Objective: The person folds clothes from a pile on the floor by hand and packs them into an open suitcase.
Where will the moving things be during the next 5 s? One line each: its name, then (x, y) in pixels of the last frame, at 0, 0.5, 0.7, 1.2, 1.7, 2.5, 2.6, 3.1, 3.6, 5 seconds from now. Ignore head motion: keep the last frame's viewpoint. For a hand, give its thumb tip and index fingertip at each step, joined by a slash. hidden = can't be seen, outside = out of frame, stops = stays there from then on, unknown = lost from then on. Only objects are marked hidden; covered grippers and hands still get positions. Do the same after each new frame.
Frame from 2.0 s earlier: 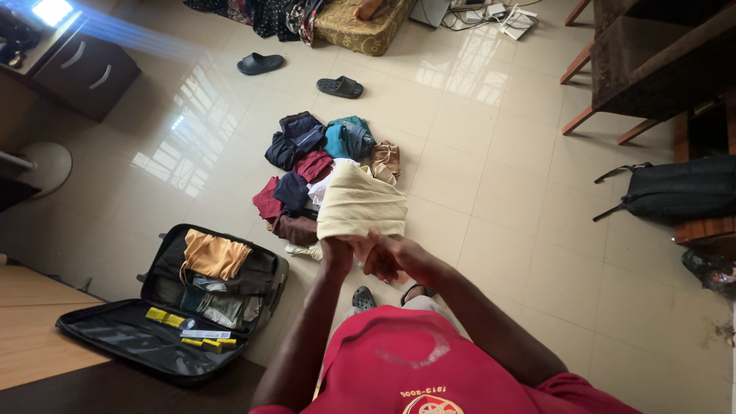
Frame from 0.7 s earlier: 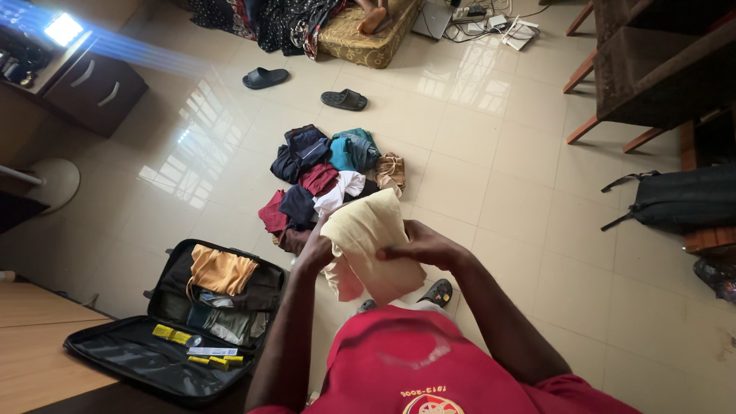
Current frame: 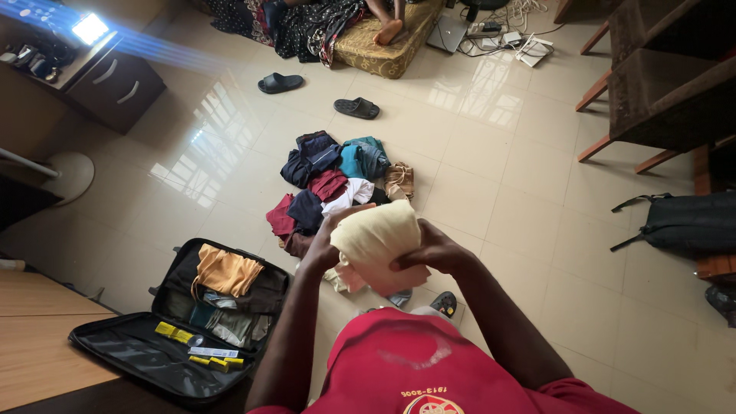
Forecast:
cream garment: (377, 244) (396, 234) (393, 232) (387, 222) (390, 222) (388, 221) (388, 226) (404, 242) (394, 238) (396, 241)
left hand: (368, 232)/(373, 206) (377, 270)/(385, 232) (394, 265)/(386, 226) (381, 243)/(382, 220) (381, 237)/(385, 221) (379, 254)/(375, 223) (377, 253)/(376, 227) (353, 222)/(391, 230) (378, 243)/(386, 219) (391, 239)/(382, 206)
right hand: (397, 268)/(387, 230) (405, 246)/(405, 212) (399, 235)/(397, 215) (402, 218)/(424, 187) (405, 244)/(405, 206) (413, 237)/(410, 216) (412, 236)/(410, 222) (429, 224)/(421, 212) (428, 211)/(410, 204) (409, 223)/(407, 216)

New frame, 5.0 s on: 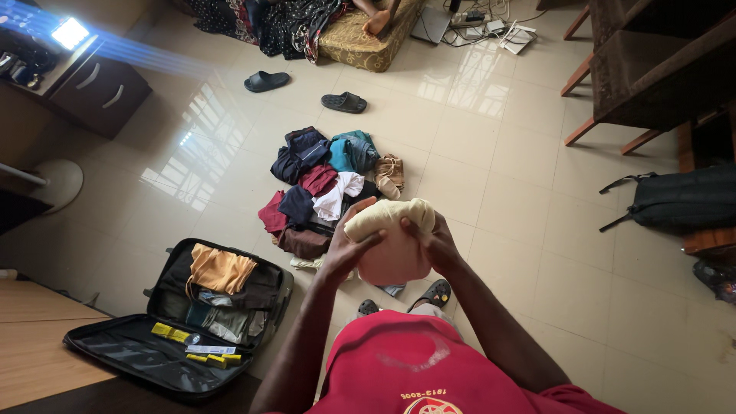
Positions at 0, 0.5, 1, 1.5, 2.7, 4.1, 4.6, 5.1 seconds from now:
cream garment: (391, 238) (386, 243) (388, 252) (386, 254) (376, 228) (410, 241) (368, 287) (292, 376)
left hand: (385, 236)/(376, 203) (375, 230)/(377, 221) (380, 240)/(384, 221) (378, 235)/(379, 218) (373, 253)/(362, 222) (418, 252)/(404, 243) (383, 300)/(367, 290) (279, 388)/(283, 373)
right hand: (404, 220)/(401, 213) (395, 230)/(404, 192) (389, 246)/(392, 221) (395, 224)/(400, 210) (391, 230)/(394, 214) (423, 243)/(414, 229) (394, 306)/(372, 267) (314, 386)/(294, 358)

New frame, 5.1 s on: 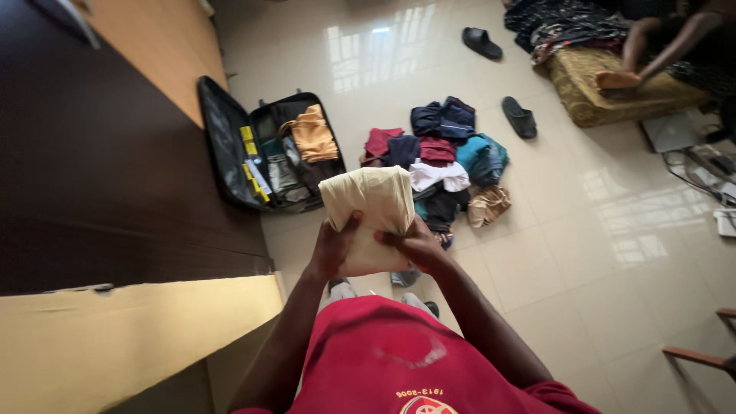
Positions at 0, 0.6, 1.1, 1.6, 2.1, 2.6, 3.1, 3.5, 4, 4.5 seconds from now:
cream garment: (369, 215) (341, 164) (324, 139) (330, 94) (325, 107) (325, 138) (330, 149) (327, 151) stops
left hand: (358, 210)/(362, 207) (291, 224)/(285, 215) (285, 189)/(288, 184) (291, 152)/(292, 148) (313, 128)/(308, 124) (323, 150)/(315, 128) (336, 166)/(325, 139) (335, 160)/(326, 143) (326, 167)/(316, 137) (326, 171)/(318, 141)
right hand: (378, 236)/(380, 207) (338, 180)/(344, 163) (323, 153)/(329, 139) (331, 104)/(337, 86) (329, 113)/(329, 99) (330, 144)/(330, 138) (333, 144)/(338, 130) (332, 146)/(326, 130) (329, 165)/(324, 137) (328, 166)/(324, 139)

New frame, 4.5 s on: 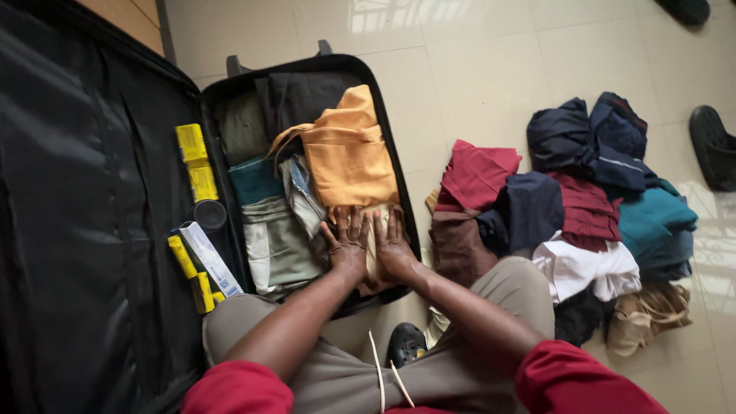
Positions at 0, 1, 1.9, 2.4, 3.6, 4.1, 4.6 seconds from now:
cream garment: (370, 244) (373, 261) (375, 277) stops
left hand: (373, 286)/(366, 215) (370, 276)/(366, 213) (371, 243)/(354, 188) (339, 171)/(332, 141) (336, 167)/(322, 134) (305, 237)/(262, 198) (308, 252)/(287, 224)
right hand: (376, 270)/(380, 215) (369, 277)/(378, 215) (378, 215)/(370, 194) (346, 169)/(356, 123) (329, 148)/(350, 110) (292, 224)/(300, 186) (289, 238)/(295, 193)

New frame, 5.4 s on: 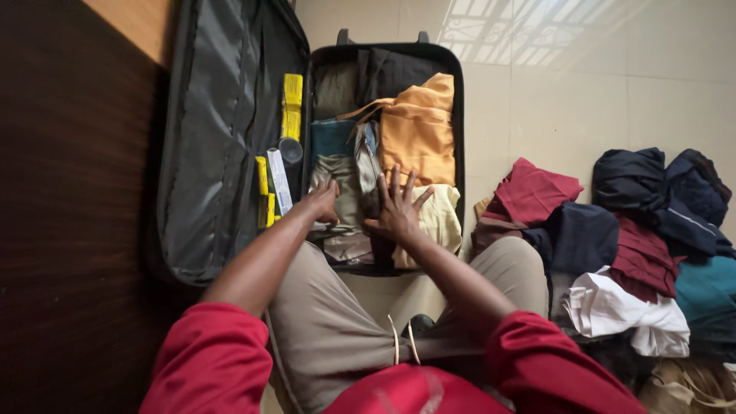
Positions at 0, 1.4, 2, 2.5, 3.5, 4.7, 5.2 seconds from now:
left hand: (338, 222)/(337, 189) (402, 186)/(401, 162) (502, 187)/(511, 126) unknown
right hand: (365, 225)/(383, 174) (415, 180)/(425, 151) (522, 184)/(573, 104) unknown

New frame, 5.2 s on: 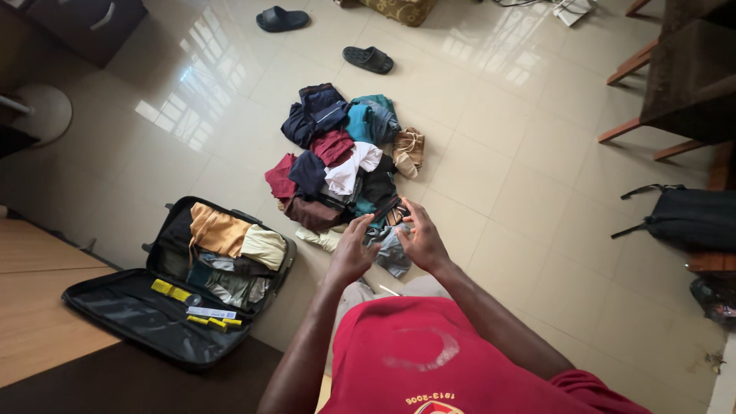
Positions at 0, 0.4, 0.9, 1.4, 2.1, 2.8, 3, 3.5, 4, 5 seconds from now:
white garment: (352, 167) (352, 167) (352, 167) (352, 167) (354, 174) (357, 154) (344, 161) (375, 189) (399, 225) (437, 239)
left hand: (379, 246)/(371, 214) (371, 219)/(358, 194) (375, 129)/(361, 121) (344, 148)/(346, 148) (358, 157)/(353, 154) (382, 180)/(351, 165) (381, 170)/(361, 155) (390, 195)/(386, 179) (389, 208)/(394, 200) (390, 225)/(416, 213)
right hand: (398, 232)/(404, 198) (378, 215)/(380, 183) (387, 126)/(378, 104) (373, 132)/(368, 121) (369, 166)/(367, 159) (364, 161)/(366, 165) (367, 156)/(369, 159) (383, 170)/(373, 154) (425, 199)/(415, 185) (465, 230)/(443, 218)

